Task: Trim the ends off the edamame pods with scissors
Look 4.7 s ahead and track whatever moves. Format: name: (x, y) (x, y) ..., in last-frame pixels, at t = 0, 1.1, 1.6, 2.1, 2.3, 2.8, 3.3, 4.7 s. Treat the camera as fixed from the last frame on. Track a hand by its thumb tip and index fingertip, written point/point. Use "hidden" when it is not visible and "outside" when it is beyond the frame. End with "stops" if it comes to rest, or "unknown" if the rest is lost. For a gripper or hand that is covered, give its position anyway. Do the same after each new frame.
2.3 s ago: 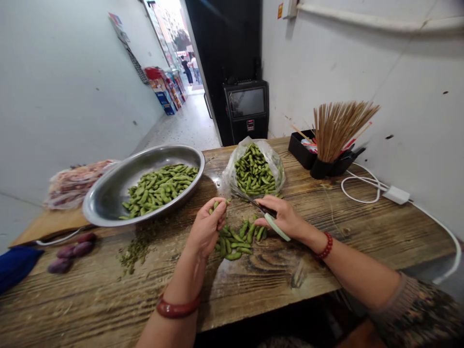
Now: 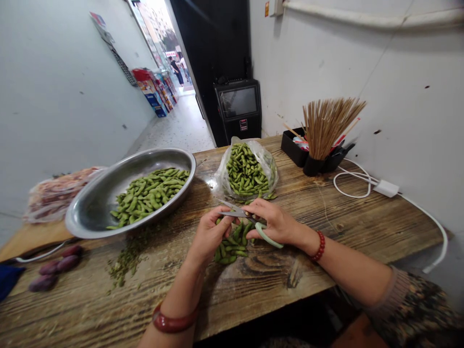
scissors with pale green handles: (251, 217) (257, 209) (257, 208) (257, 208) (257, 207) (259, 206) (258, 204) (249, 221)
left hand: (236, 214)/(237, 216) (229, 213)/(227, 219) (233, 216)/(236, 213) (179, 186)/(186, 197) (157, 162)/(156, 158) (215, 262)/(217, 246) (231, 222)/(232, 216) (236, 223)/(237, 220)
right hand: (248, 239)/(240, 211) (249, 223)/(247, 203) (250, 224)/(247, 203) (250, 221)/(249, 204) (251, 220)/(249, 204) (251, 220)/(249, 202) (251, 218)/(250, 201) (248, 242)/(239, 217)

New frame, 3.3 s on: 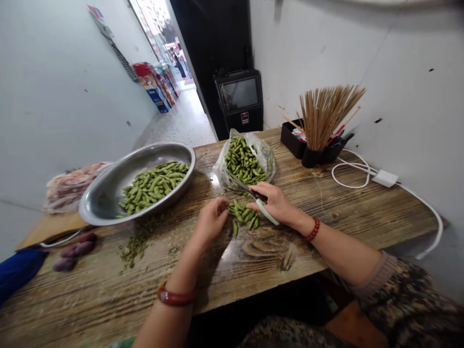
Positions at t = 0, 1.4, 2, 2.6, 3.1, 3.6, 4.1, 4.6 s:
scissors with pale green handles: (254, 194) (245, 210) (248, 204) (245, 209) (245, 209) (251, 199) (251, 199) (248, 205)
left hand: (229, 211)/(230, 207) (233, 212)/(234, 210) (219, 204)/(217, 202) (233, 210)/(234, 210) (234, 212)/(232, 216) (220, 208)/(220, 206) (237, 217)/(243, 214) (227, 207)/(228, 204)
right hand: (247, 207)/(246, 191) (244, 230)/(236, 206) (245, 223)/(239, 198) (244, 229)/(235, 203) (244, 227)/(236, 206) (247, 214)/(243, 196) (247, 213)/(243, 195) (245, 226)/(238, 200)

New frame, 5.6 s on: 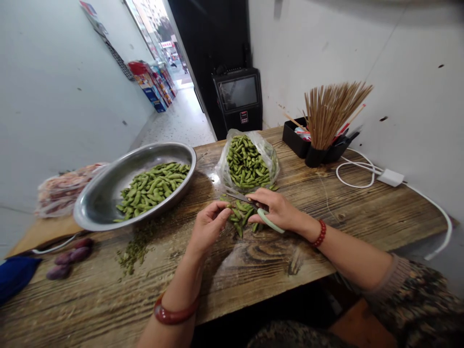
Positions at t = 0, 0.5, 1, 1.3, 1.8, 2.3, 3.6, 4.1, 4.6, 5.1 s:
green edamame pod: (227, 206) (220, 213) (222, 211) (229, 208) (228, 207) (225, 205) (224, 210) (228, 207) (212, 219) hidden
left hand: (232, 209)/(232, 208) (233, 211)/(234, 211) (234, 212)/(235, 210) (233, 213)/(234, 210) (232, 213)/(233, 210) (231, 209)/(231, 209) (234, 211)/(234, 211) (233, 214)/(233, 209) (217, 206)/(216, 212) (232, 222)/(238, 219)
right hand: (250, 223)/(245, 201) (250, 233)/(240, 207) (251, 228)/(242, 209) (250, 220)/(247, 200) (251, 220)/(246, 200) (250, 222)/(245, 202) (251, 229)/(244, 212) (252, 220)/(248, 203) stops

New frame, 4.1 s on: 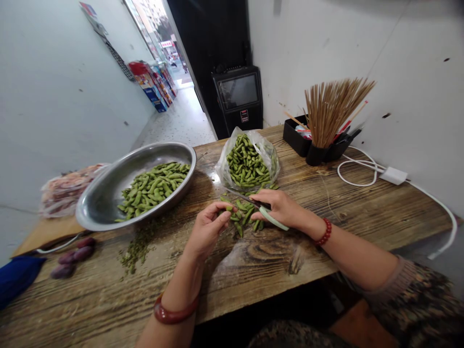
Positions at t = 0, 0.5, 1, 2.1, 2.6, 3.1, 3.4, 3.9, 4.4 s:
scissors with pale green handles: (257, 203) (257, 201) (256, 203) (253, 207) (250, 213) (251, 214) (250, 211) stops
green edamame pod: (228, 207) (212, 218) hidden hidden hidden hidden hidden hidden hidden
left hand: (233, 213)/(233, 209) (217, 205)/(216, 212) (233, 222)/(238, 218) (232, 213)/(233, 210) (234, 215)/(233, 213) (236, 218)/(234, 216) (232, 214)/(230, 212) (225, 209)/(220, 208) (232, 212)/(226, 212)
right hand: (252, 219)/(248, 202) (252, 215)/(249, 200) (251, 218)/(248, 201) (252, 229)/(243, 203) (251, 236)/(240, 209) (251, 234)/(241, 213) (250, 228)/(243, 209) (249, 232)/(241, 204) (249, 233)/(241, 207)

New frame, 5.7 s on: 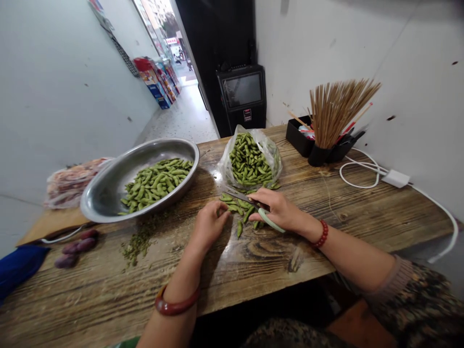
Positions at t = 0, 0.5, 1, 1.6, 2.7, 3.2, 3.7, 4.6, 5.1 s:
green edamame pod: hidden hidden hidden hidden (239, 229) (239, 229) (239, 229) (243, 229) (227, 206)
left hand: (229, 213)/(229, 212) (231, 208)/(229, 203) (237, 211)/(232, 211) (238, 213)/(234, 210) (232, 208)/(227, 208) (230, 206)/(227, 205) (239, 214)/(239, 217) (246, 237)/(239, 238) (230, 208)/(231, 212)
right hand: (251, 220)/(246, 201) (251, 229)/(241, 202) (250, 232)/(240, 204) (250, 229)/(242, 208) (249, 232)/(240, 204) (249, 224)/(243, 205) (251, 217)/(247, 198) stops

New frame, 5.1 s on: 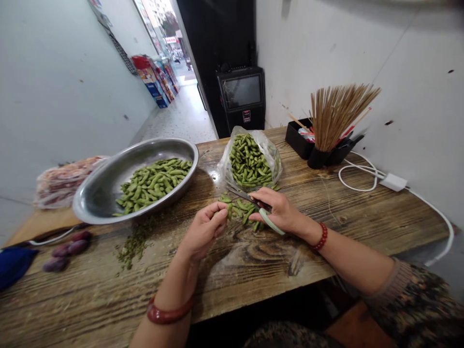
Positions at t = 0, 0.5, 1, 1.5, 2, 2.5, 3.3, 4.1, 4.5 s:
scissors with pale green handles: (256, 202) (252, 208) (252, 207) (252, 211) (252, 208) (252, 210) (252, 205) stops
green edamame pod: (228, 208) (221, 216) (219, 213) (221, 215) (220, 214) (220, 214) (215, 208) (211, 220) hidden
left hand: (230, 209)/(231, 214) (236, 215)/(236, 211) (234, 211)/(236, 212) (236, 213)/(238, 213) (234, 212)/(236, 210) (236, 212)/(237, 213) (227, 206)/(223, 203) (219, 201)/(217, 205) (229, 209)/(229, 207)
right hand: (251, 221)/(246, 199) (250, 228)/(242, 203) (250, 228)/(242, 203) (249, 232)/(241, 205) (250, 226)/(244, 205) (250, 232)/(241, 206) (249, 229)/(242, 201) (250, 223)/(245, 202) (250, 222)/(245, 202)

